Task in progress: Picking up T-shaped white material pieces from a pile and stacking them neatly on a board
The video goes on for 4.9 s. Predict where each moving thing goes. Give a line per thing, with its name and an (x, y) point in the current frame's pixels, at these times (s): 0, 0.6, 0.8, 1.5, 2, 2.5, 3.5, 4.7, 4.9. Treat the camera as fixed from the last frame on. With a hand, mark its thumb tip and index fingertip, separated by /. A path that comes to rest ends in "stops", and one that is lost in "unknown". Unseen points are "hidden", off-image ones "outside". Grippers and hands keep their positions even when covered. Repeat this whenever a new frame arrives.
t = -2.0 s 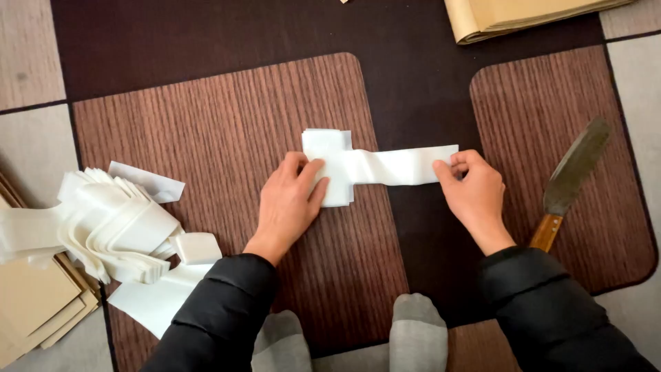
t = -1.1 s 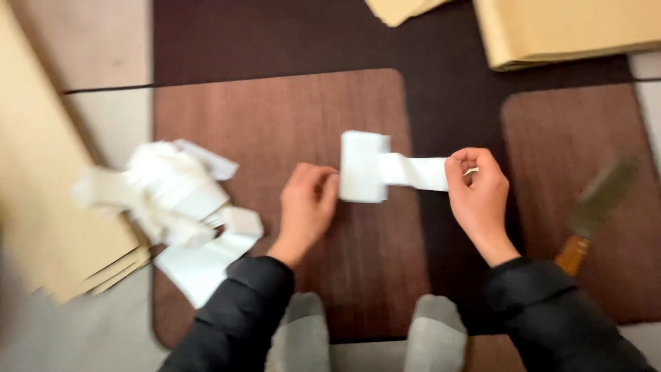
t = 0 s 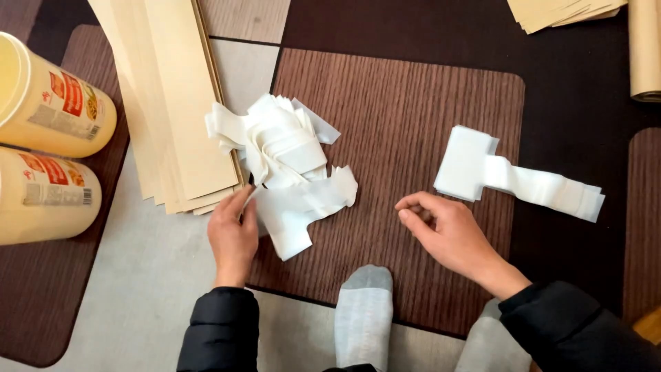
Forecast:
white T-shaped piece: (292, 200) (363, 215) (371, 184) (488, 173) (492, 177) (490, 178) (499, 171) stops
white T-shaped piece: hidden hidden (298, 211) (298, 211) (298, 211) (298, 211) (298, 211) (293, 202) (293, 194)
left hand: (253, 203)/(251, 188) (364, 194)/(381, 182) (345, 154)/(338, 134) (442, 145)/(438, 142) (457, 155)/(459, 124) (457, 158)/(453, 152) (428, 176)/(435, 166) (257, 207)/(257, 196) (263, 195)/(258, 184)
right hand: (405, 212)/(400, 208) (377, 236)/(365, 209) (421, 222)/(414, 225) (593, 196)/(587, 200) (581, 202)/(589, 206) (571, 201)/(585, 210) (505, 190)/(520, 180) (420, 213)/(413, 205) (417, 213)/(417, 184)

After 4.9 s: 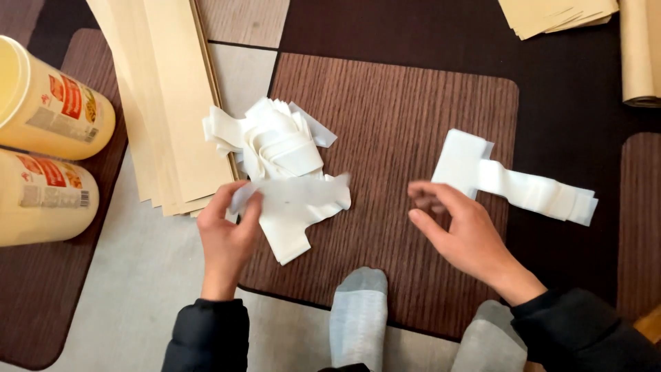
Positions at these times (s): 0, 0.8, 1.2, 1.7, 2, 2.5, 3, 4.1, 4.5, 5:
white T-shaped piece: (287, 196) (433, 197) (489, 186) (493, 180) (497, 178) (498, 177) stops
white T-shaped piece: (289, 229) (289, 229) (289, 229) (289, 229) (289, 229) (289, 229) (289, 229) (288, 209) (358, 216) (372, 176)
left hand: (258, 197)/(253, 186) (390, 167)/(383, 168) (442, 161)/(426, 169) (455, 164)/(452, 125) (455, 181)/(458, 167) (453, 180)/(458, 166) (419, 171)/(433, 164) (244, 204)/(244, 196) (352, 199)/(372, 189) (326, 136)/(325, 124)
right hand: (410, 216)/(410, 187) (512, 229)/(508, 234) (576, 208)/(573, 210) (567, 205)/(574, 205) (570, 201)/(590, 194) (513, 218)/(526, 203) (512, 202)/(530, 191) (439, 209)/(435, 198) (392, 232)/(403, 150) (459, 211)/(459, 214)

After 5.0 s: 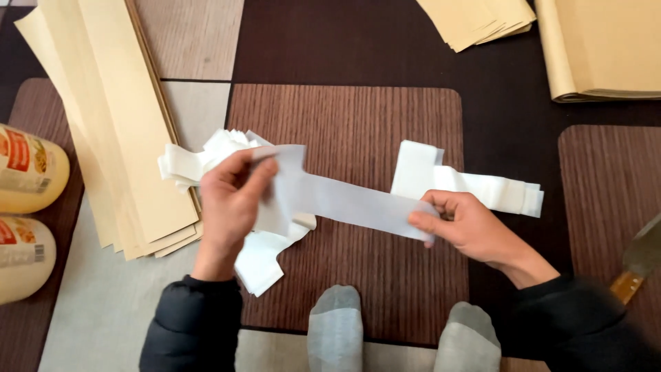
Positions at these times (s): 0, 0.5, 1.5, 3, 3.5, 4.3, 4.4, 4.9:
white T-shaped piece: (325, 196) (344, 202) (448, 190) (446, 188) (450, 181) (441, 182) (442, 181) (447, 180)
left hand: (274, 163)/(272, 152) (351, 183)/(354, 166) (406, 165)/(402, 158) (390, 183)/(391, 173) (400, 171)/(408, 136) (400, 169)/(384, 145) (401, 168)/(386, 144) (390, 189)/(375, 168)
right hand: (411, 220)/(413, 223) (420, 200)/(420, 160) (523, 203)/(532, 200) (534, 195)/(570, 183) (422, 225)/(417, 219) (454, 156)/(450, 145) (456, 155)/(454, 141) (446, 212)/(446, 203)

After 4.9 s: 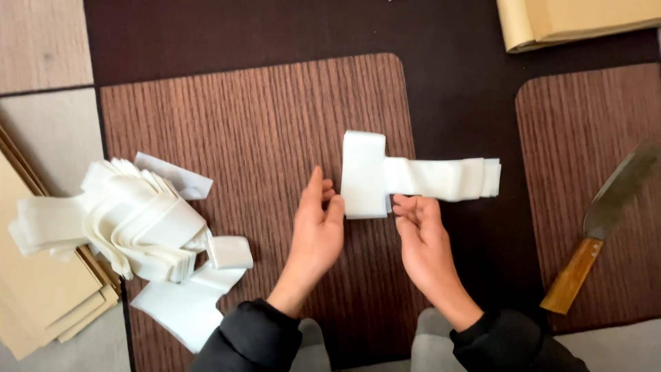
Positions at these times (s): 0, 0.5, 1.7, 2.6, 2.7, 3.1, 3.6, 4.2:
left hand: (336, 200)/(315, 172) (340, 200)/(322, 167) (347, 148)/(376, 104) (324, 176)/(306, 148) (320, 190)/(304, 160) (337, 197)/(321, 166) (337, 162)/(321, 135) (331, 171)/(314, 138)
right hand: (403, 220)/(402, 206) (397, 228)/(396, 210) (376, 223)/(362, 212) (412, 157)/(404, 136) (429, 151)/(422, 125) (388, 216)/(388, 204) (402, 149)/(401, 136) (411, 158)/(398, 135)

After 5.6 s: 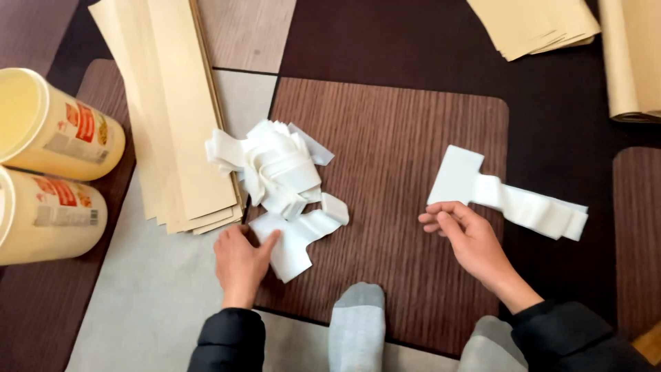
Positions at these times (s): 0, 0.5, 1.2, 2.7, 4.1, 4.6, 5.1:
white T-shaped piece: (294, 234) (287, 232) (373, 241) (489, 191) stops
left hand: (281, 234)/(245, 233) (267, 239)/(247, 230) (372, 228)/(380, 222) (443, 180)/(449, 160) (407, 201)/(406, 179) (424, 203)/(422, 170) (401, 200)/(398, 175)
right hand: (440, 215)/(427, 212) (430, 221)/(417, 215) (373, 267)/(365, 193) (551, 222)/(562, 227) (511, 196)/(513, 189) (469, 215)/(471, 208) (477, 220)/(477, 209)

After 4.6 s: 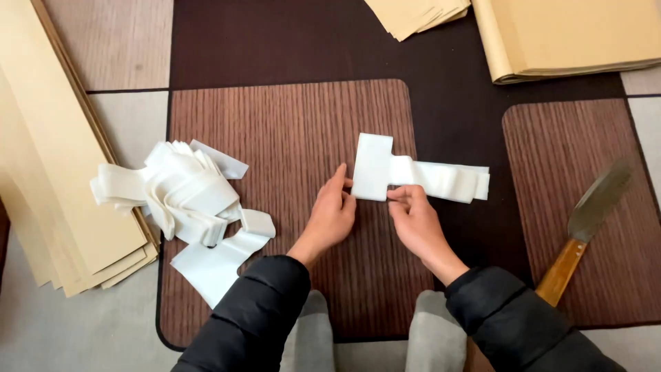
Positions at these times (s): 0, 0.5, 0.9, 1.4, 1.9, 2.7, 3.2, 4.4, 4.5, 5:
white T-shaped piece: (222, 258) (222, 258) (222, 258) (219, 267) (204, 255) (274, 234) (351, 176) (406, 172) (406, 173) (408, 166)
left hand: (350, 201)/(342, 168) (326, 203)/(319, 178) (197, 250)/(172, 247) (219, 273)/(179, 256) (165, 267)/(164, 256) (231, 220)/(229, 201) (296, 169)/(293, 165) (369, 177)/(368, 164) (369, 176)/(369, 162) (363, 157)/(368, 124)
right hand: (392, 204)/(394, 195) (401, 207)/(400, 195) (383, 197)/(375, 192) (324, 235)/(314, 232) (316, 236)/(306, 234) (336, 248)/(338, 250) (439, 177)/(441, 174) (477, 185)/(483, 192) (479, 184)/(485, 191) (426, 189)/(438, 152)

